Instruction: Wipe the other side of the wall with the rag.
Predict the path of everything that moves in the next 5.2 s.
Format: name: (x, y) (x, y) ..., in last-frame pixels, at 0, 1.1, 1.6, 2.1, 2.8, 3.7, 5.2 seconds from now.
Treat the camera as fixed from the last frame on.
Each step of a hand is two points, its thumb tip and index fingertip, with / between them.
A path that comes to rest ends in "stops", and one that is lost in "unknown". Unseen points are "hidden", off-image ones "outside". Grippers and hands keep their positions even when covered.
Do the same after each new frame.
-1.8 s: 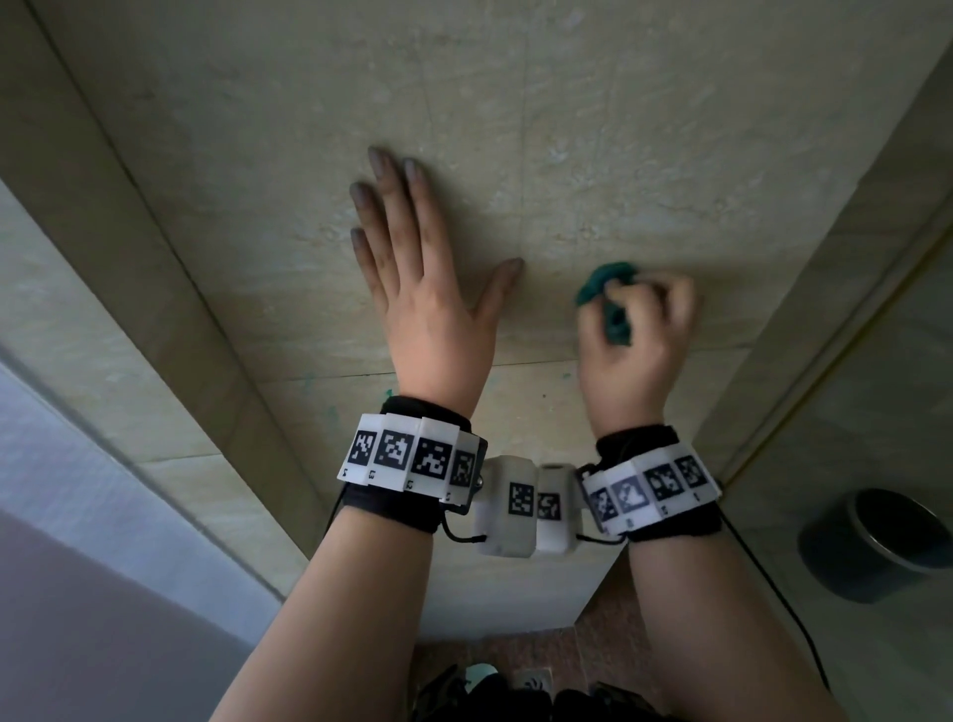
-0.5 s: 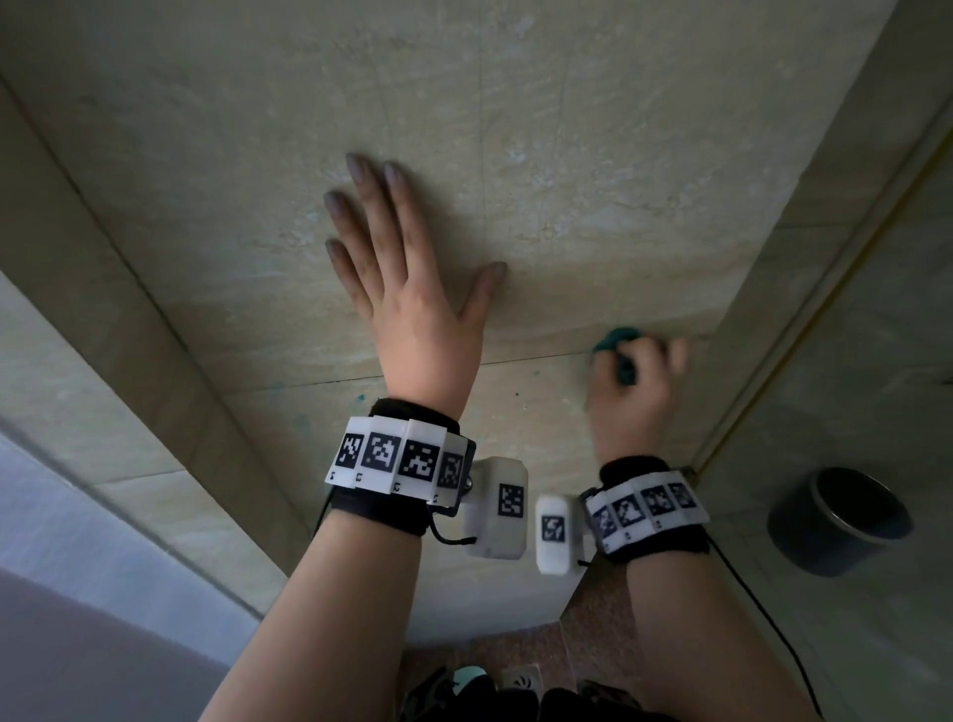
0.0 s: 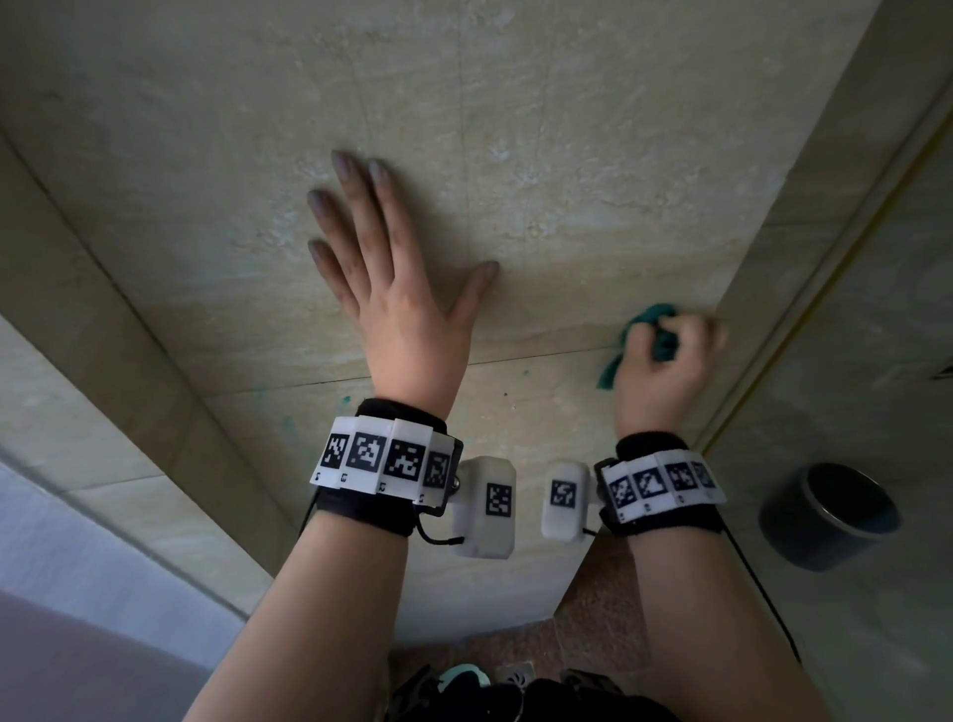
teal rag: (645, 335) (348, 331) (165, 297) (197, 360) (210, 379) (586, 325) outside
left hand: (494, 253)/(366, 183) (325, 325)/(327, 301) (188, 307)/(101, 287) (231, 373)/(177, 363) (242, 390)/(195, 380) (574, 340)/(584, 304) (888, 183)/(865, 122)
right hand: (644, 325)/(646, 333) (352, 339)/(357, 307) (387, 308)/(351, 293) (420, 310)/(411, 248) (428, 310)/(415, 254) (597, 356)/(616, 288) (950, 196)/outside

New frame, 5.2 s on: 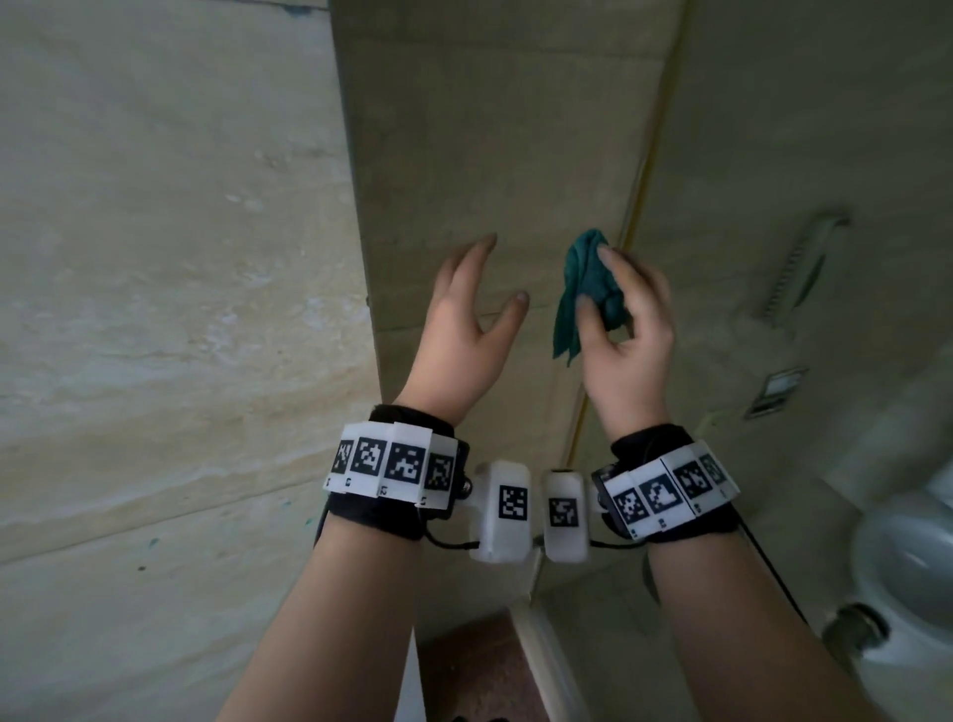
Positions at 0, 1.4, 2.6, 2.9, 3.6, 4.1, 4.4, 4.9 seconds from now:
teal rag: (587, 286) outside outside outside outside outside outside outside
left hand: (518, 292)/(491, 232) outside unknown
right hand: (586, 300)/(600, 253) outside outside outside outside outside outside outside

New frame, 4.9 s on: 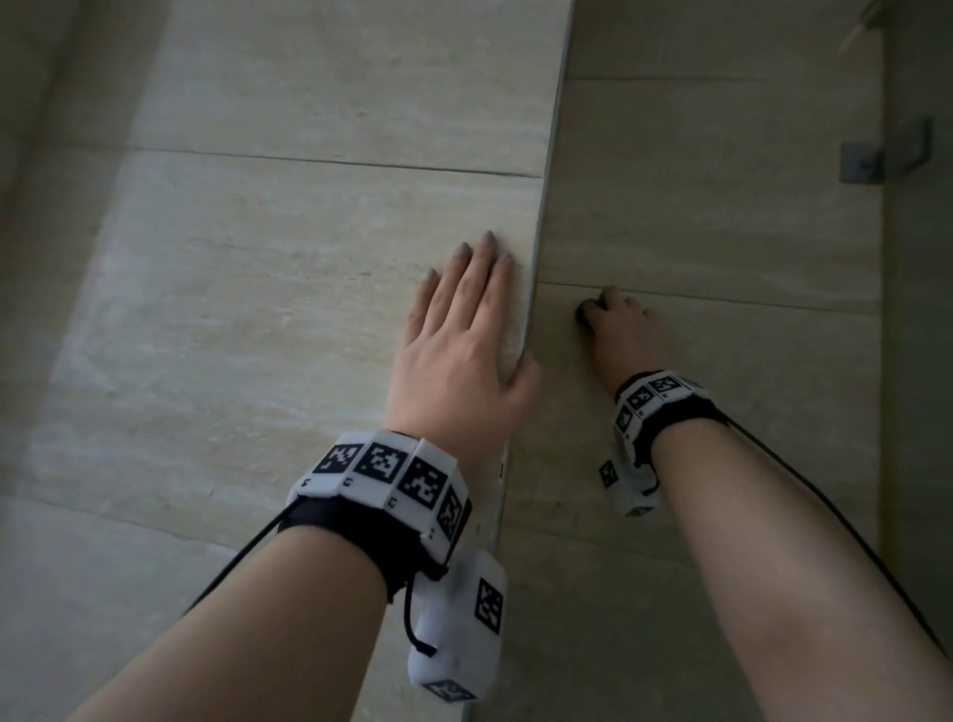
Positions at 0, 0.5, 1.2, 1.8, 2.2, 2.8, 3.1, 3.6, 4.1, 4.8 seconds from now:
teal rag: (587, 313) (621, 326) (614, 298) (771, 328) (588, 308) (703, 325) (625, 345) (639, 340) (622, 359) (601, 361)
right hand: (603, 323)/(594, 308) (631, 336)/(625, 325) (625, 301)/(620, 310) (776, 340)/(784, 331) (588, 309)/(584, 305) (715, 338)/(708, 333) (627, 344)/(624, 336) (635, 340)/(636, 332) (615, 357)/(623, 356) (606, 331)/(612, 322)

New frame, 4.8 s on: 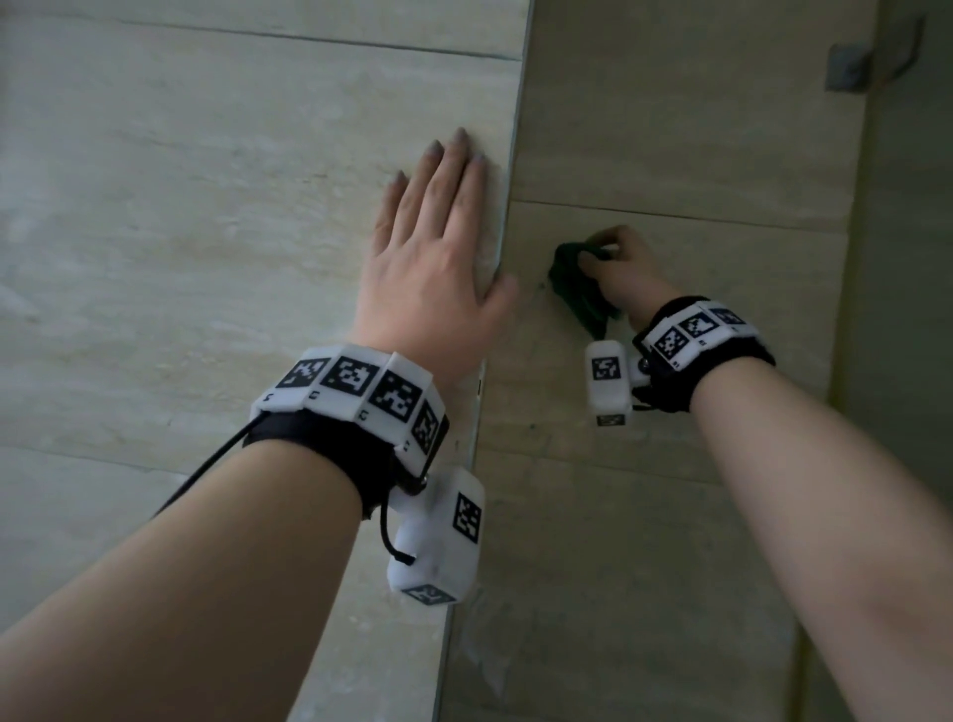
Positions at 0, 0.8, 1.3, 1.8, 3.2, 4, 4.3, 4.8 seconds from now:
teal rag: (576, 283) (581, 247) (524, 303) (507, 341) (499, 362) (577, 295) (509, 393) (544, 334)
right hand: (583, 251)/(589, 242) (577, 259)/(589, 257) (537, 311)/(518, 300) (553, 381)/(526, 367) (500, 367)/(490, 369) (580, 303)/(580, 302) (523, 415)/(521, 408) (552, 348)/(556, 354)

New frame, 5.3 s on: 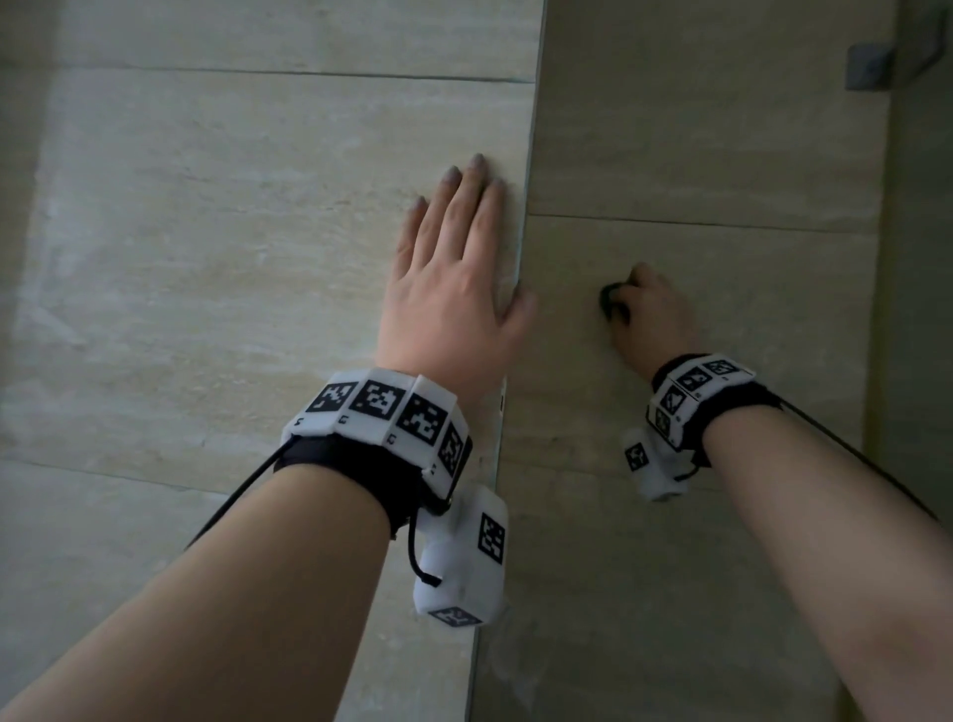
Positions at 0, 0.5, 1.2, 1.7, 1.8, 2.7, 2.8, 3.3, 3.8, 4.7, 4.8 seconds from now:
teal rag: (612, 301) (609, 352) (590, 334) (642, 273) (633, 256) (657, 297) (684, 297) (644, 313) (616, 343) (620, 369) (645, 354)
right hand: (619, 306)/(618, 306) (611, 360)/(615, 361) (604, 352)/(592, 344) (655, 285)/(648, 273) (649, 266)/(641, 257) (663, 323)/(661, 312) (697, 314)/(694, 310) (648, 343)/(647, 338) (631, 370)/(630, 359) (628, 390)/(628, 381) (648, 372)/(648, 364)

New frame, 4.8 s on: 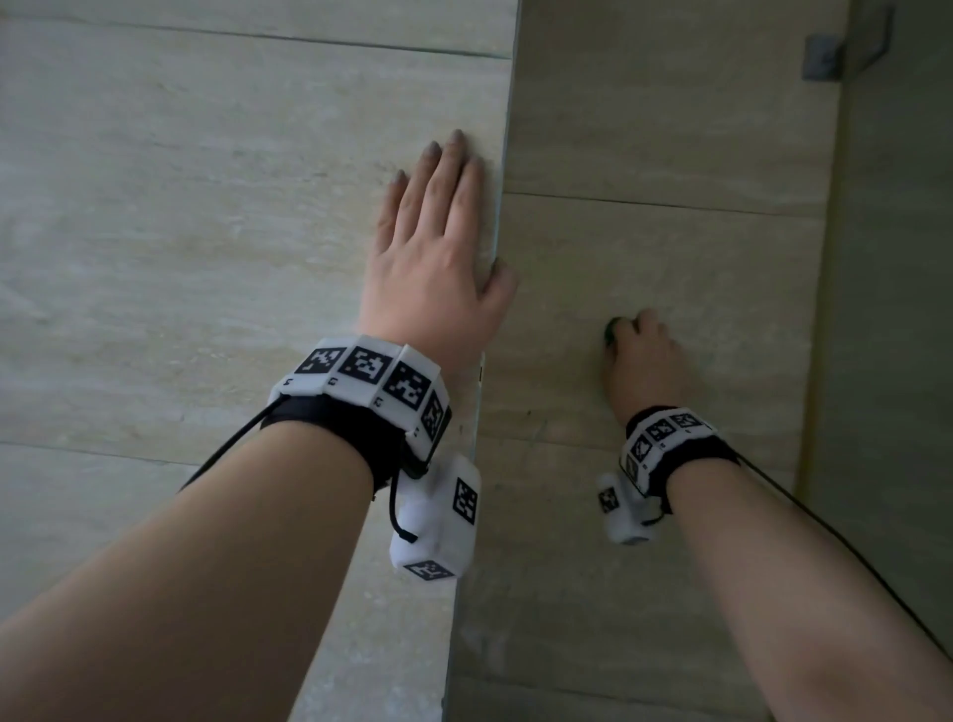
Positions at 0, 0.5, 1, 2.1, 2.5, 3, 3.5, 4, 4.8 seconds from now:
teal rag: (614, 330) (597, 375) (612, 389) (655, 357) (604, 342) (566, 398) (586, 362) (723, 240) (691, 209)
left hand: (501, 256)/(464, 149) (498, 256)/(464, 149) (502, 256)/(465, 152) (609, 276)/(573, 227) (572, 276)/(555, 229) (567, 275)/(554, 230) (567, 275)/(556, 230) (601, 251)/(596, 204) (602, 263)/(596, 226)
right hand: (617, 347)/(617, 340) (610, 425)/(608, 406) (608, 418)/(609, 405) (674, 358)/(648, 345) (625, 356)/(608, 331) (597, 399)/(566, 392) (616, 370)/(585, 353) (737, 228)/(719, 211) (699, 219)/(698, 198)

